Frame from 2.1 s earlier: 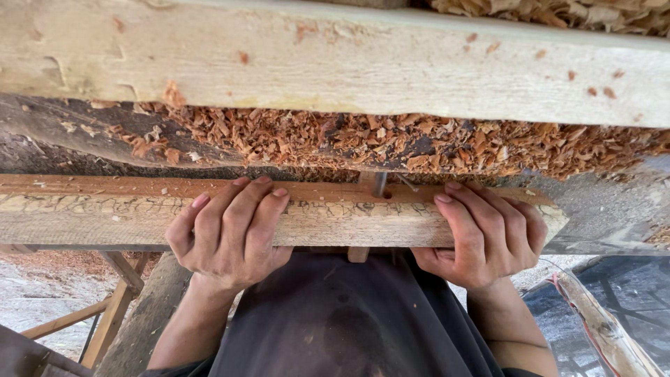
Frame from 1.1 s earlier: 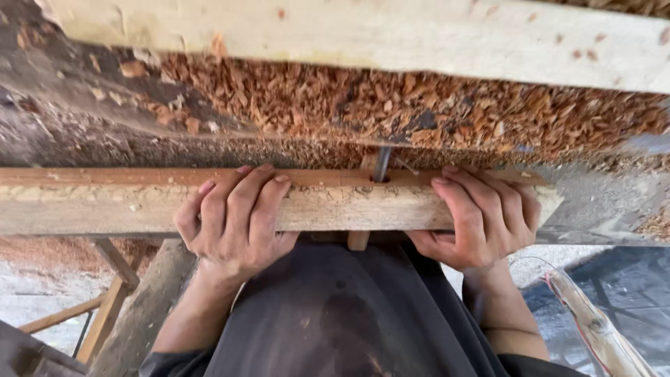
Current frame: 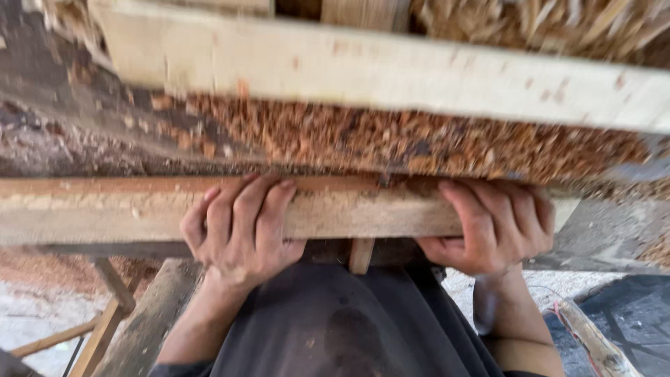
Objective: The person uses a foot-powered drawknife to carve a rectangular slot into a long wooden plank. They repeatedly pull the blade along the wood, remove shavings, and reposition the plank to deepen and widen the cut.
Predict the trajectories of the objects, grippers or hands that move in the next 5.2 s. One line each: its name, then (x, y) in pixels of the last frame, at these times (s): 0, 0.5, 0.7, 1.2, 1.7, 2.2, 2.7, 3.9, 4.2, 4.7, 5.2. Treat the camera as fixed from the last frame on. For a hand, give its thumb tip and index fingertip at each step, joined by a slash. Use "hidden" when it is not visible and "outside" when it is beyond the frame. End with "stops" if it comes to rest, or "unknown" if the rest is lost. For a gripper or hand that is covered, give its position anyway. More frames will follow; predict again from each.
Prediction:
long wooden plank: (306, 210) (313, 228) (314, 228) (317, 225) (320, 216) (321, 232) (327, 230) (329, 219) (325, 220) (331, 234) (336, 231)
left hand: (279, 206)/(283, 181) (285, 224)/(296, 199) (286, 223)/(296, 199) (288, 219)/(296, 194) (308, 212)/(295, 182) (313, 216)/(301, 203) (299, 229)/(309, 203) (309, 214)/(307, 185) (320, 212)/(300, 195) (311, 226)/(314, 204) (311, 227)/(316, 202)
right hand: (406, 232)/(451, 194) (412, 239)/(448, 217) (413, 238)/(447, 215) (413, 235)/(449, 211) (419, 228)/(454, 205) (424, 254)/(458, 198) (429, 249)/(459, 212) (428, 235)/(475, 203) (437, 227)/(470, 183) (442, 241)/(475, 211) (439, 231)/(473, 204)

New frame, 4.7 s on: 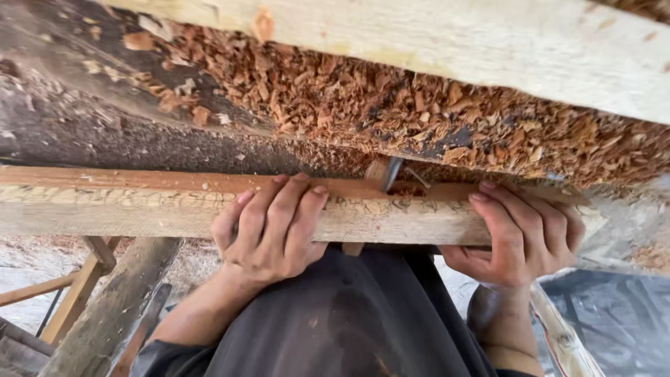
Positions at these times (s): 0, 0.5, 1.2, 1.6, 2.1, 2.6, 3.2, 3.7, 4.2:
long wooden plank: (330, 215) (336, 212) (337, 206) (341, 197) (329, 203) (301, 194) (335, 192) (298, 194) (308, 229)
left hand: (310, 204)/(315, 181) (309, 206)/(317, 179) (312, 204)/(319, 171) (310, 188)/(320, 158) (311, 195)/(310, 172) (277, 177)/(278, 161) (303, 178)/(318, 154) (282, 177)/(270, 160) (316, 262)/(284, 251)
right hand: (443, 231)/(481, 202) (442, 221)/(481, 196) (455, 210)/(490, 199) (447, 219)/(499, 197) (436, 227)/(482, 179) (409, 214)/(454, 186) (436, 227)/(484, 194) (399, 236)/(446, 195) (449, 247)/(473, 260)

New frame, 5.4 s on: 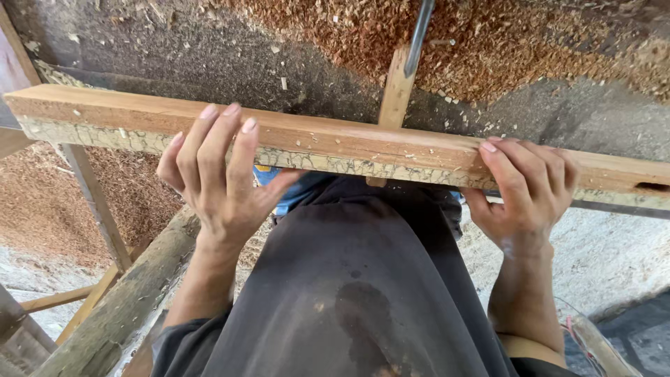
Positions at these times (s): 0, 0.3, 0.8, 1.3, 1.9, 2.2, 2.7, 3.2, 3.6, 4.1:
long wooden plank: (366, 150) (371, 143) (377, 138) (384, 126) (392, 120) (389, 118) (393, 96) (387, 127) (386, 121) (387, 121)
left hand: (315, 164)/(262, 119) (303, 137)/(301, 112) (317, 136)/(320, 91) (312, 114)/(323, 87) (308, 108)/(320, 89) (304, 104)/(321, 85) (317, 74)/(328, 52) (320, 125)/(332, 90) (318, 117)/(326, 86) (322, 103)/(333, 85)
right hand: (467, 165)/(485, 147) (472, 179)/(500, 130) (444, 137)/(465, 116) (453, 141)/(471, 114) (448, 145)/(469, 112) (450, 146)/(472, 109) (461, 107)/(482, 83) (453, 154)/(472, 112) (459, 136)/(477, 108) (455, 152)/(480, 116)

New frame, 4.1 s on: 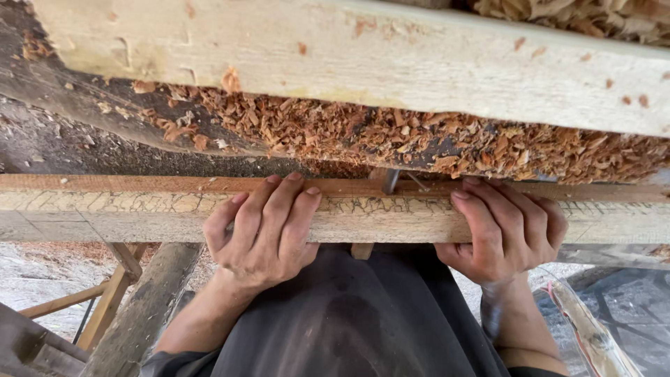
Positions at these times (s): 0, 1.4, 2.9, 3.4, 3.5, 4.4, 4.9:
long wooden plank: (364, 214) (374, 218) (374, 220) (377, 217) (377, 216) (376, 202) (377, 212)
left hand: (299, 202)/(308, 186) (306, 212)/(317, 189) (322, 218)/(324, 191) (323, 205)/(329, 187) (320, 205)/(327, 187) (321, 200)/(330, 174) (321, 213)/(330, 185)
right hand: (431, 243)/(459, 196) (441, 243)/(466, 199) (459, 224)/(478, 194) (457, 231)/(478, 198) (458, 223)/(478, 194) (471, 213)/(499, 173) (463, 224)/(491, 196)

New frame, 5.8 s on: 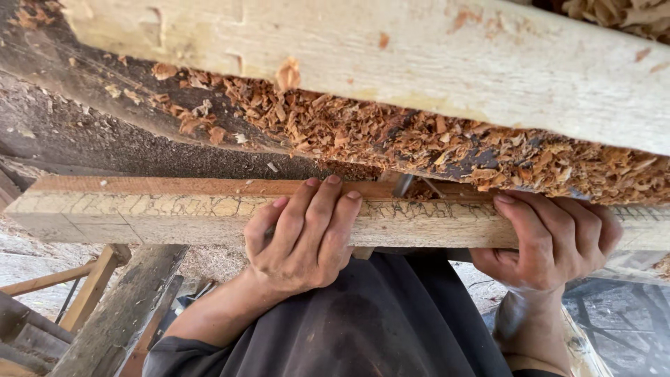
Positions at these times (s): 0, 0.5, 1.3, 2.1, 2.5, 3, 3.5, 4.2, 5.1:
long wooden plank: (389, 219) (391, 213) (378, 176) (377, 195) (377, 203) (372, 191) (379, 197) (365, 207) (419, 139)
left hand: (337, 215)/(347, 186) (343, 204)/(353, 179) (319, 197)/(331, 167) (307, 171)/(309, 151) (329, 187)/(345, 162) (310, 159)/(333, 143) (312, 201)/(305, 166) (317, 208)/(303, 168) (343, 187)/(346, 153)
right hand: (488, 221)/(502, 205) (488, 214)/(508, 202) (450, 197)/(495, 166) (442, 206)/(470, 188) (453, 234)/(488, 203) (450, 210)/(481, 196) (452, 215)/(472, 194) (426, 227)/(457, 199) (482, 168)/(532, 135)

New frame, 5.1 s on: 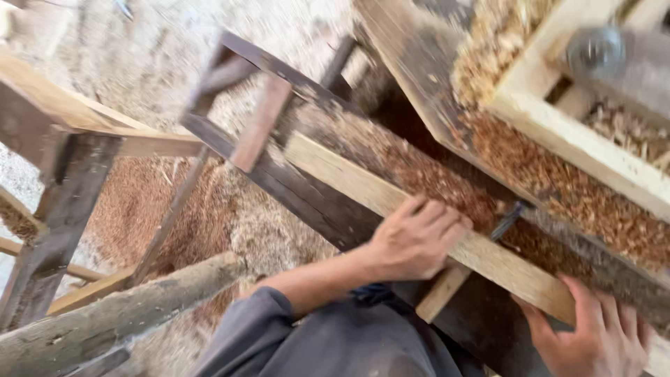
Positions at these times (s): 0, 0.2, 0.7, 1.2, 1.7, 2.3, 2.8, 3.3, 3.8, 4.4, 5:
long wooden plank: (487, 258) (488, 281) (480, 316) (467, 301) (480, 300) (469, 339) (446, 365) outside outside outside (497, 216)
left hand: (449, 240)/(462, 218) (431, 264)/(445, 238) (423, 310)/(422, 282) (272, 223)/(211, 163) (397, 288)/(394, 229) (369, 304)/(360, 303) (374, 311)/(361, 294) (361, 307)/(354, 277) (358, 315)/(338, 296) outside (271, 193)/(277, 110)
right hand: (528, 305)/(568, 288) (509, 308)/(552, 299) (479, 347)/(521, 348) (479, 369)/(485, 367) (517, 375)/(497, 325) outside/(524, 362) outside outside outside unknown

